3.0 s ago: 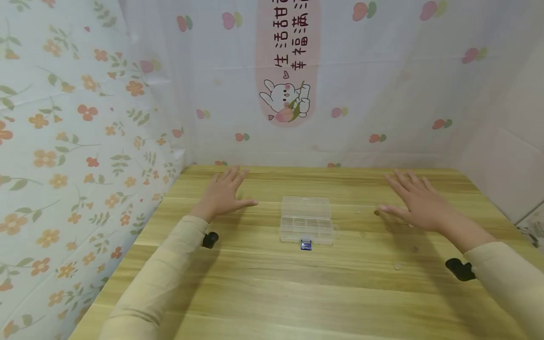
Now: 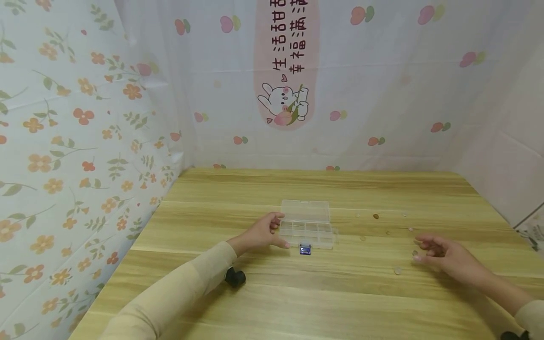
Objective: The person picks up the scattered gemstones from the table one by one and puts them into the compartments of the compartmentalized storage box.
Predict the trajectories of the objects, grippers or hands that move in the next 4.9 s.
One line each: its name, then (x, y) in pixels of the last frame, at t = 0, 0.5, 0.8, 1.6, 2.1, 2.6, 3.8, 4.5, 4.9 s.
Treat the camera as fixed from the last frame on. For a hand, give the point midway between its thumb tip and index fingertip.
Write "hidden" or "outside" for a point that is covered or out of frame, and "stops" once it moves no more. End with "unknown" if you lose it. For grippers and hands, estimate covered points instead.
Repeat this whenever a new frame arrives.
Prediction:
small gray gemstone: (416, 253) (416, 253) (416, 253) (416, 253) (415, 252) (414, 252) (389, 229) (358, 220) (341, 216)
right hand: (421, 249) (419, 252) (418, 252) (417, 253) (416, 254) (417, 255) (392, 231) (362, 221) (344, 217)

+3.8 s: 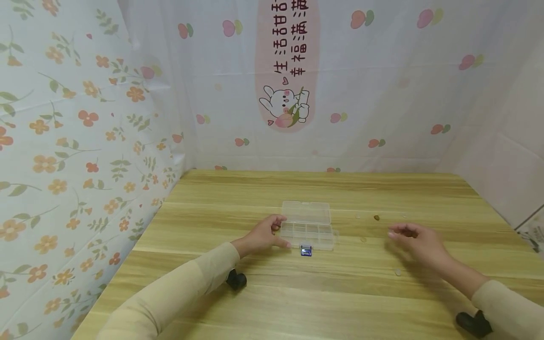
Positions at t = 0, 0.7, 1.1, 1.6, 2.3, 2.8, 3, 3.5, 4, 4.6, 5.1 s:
small gray gemstone: (390, 230) (359, 221) (341, 217) (323, 213) (303, 215) (293, 218) (289, 218) (286, 223) (286, 223) (288, 228) (288, 228)
right hand: (393, 232) (363, 222) (345, 218) (327, 215) (306, 217) (295, 220) (292, 221) (289, 224) (289, 226) (290, 227) (294, 222)

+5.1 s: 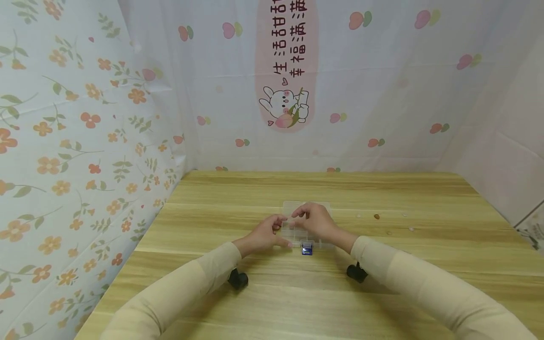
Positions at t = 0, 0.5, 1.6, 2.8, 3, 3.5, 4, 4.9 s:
right hand: (295, 222) (308, 215) (358, 208) (410, 216) (414, 218) (417, 223) (414, 227) (413, 229)

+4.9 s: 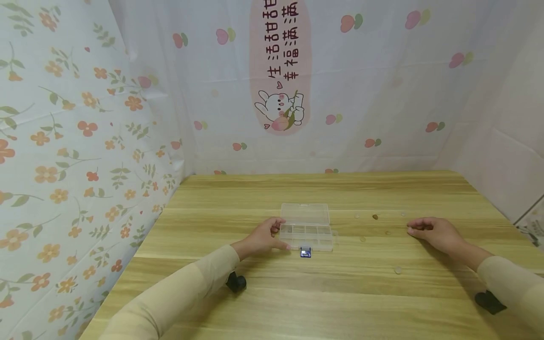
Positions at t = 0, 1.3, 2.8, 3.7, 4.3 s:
pale pink gemstone: (409, 227) (407, 225) (366, 213) (333, 212) (314, 214)
right hand: (411, 229) (411, 226) (369, 214) (337, 214) (317, 216)

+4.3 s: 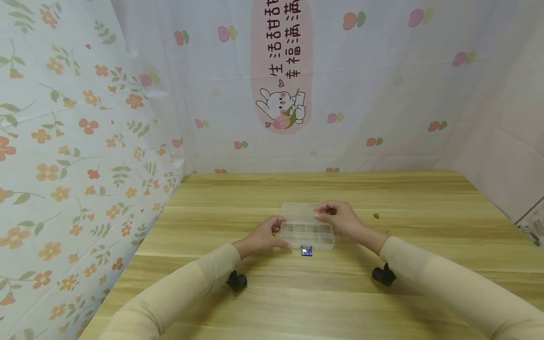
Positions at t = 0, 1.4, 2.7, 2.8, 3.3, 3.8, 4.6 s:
pale pink gemstone: (315, 213) (301, 222) (297, 229) stops
right hand: (319, 215) (305, 224) (303, 227) (303, 227) (309, 223) (326, 217) (355, 208)

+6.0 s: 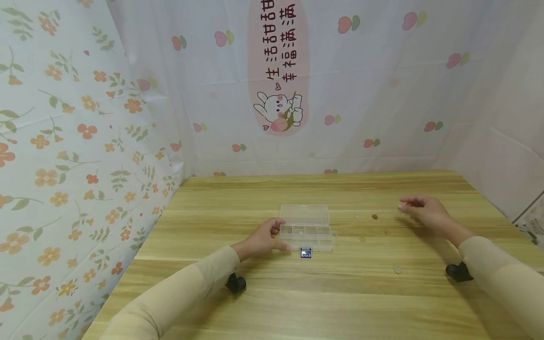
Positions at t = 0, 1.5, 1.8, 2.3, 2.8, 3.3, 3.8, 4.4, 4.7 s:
clear gemstone: (401, 213) (402, 213) (402, 213) (401, 213) (399, 212) (395, 209) (387, 205) (369, 206) (359, 208)
right hand: (404, 204) (404, 213) (405, 213) (405, 214) (404, 213) (398, 210) (391, 206) (373, 208) (363, 210)

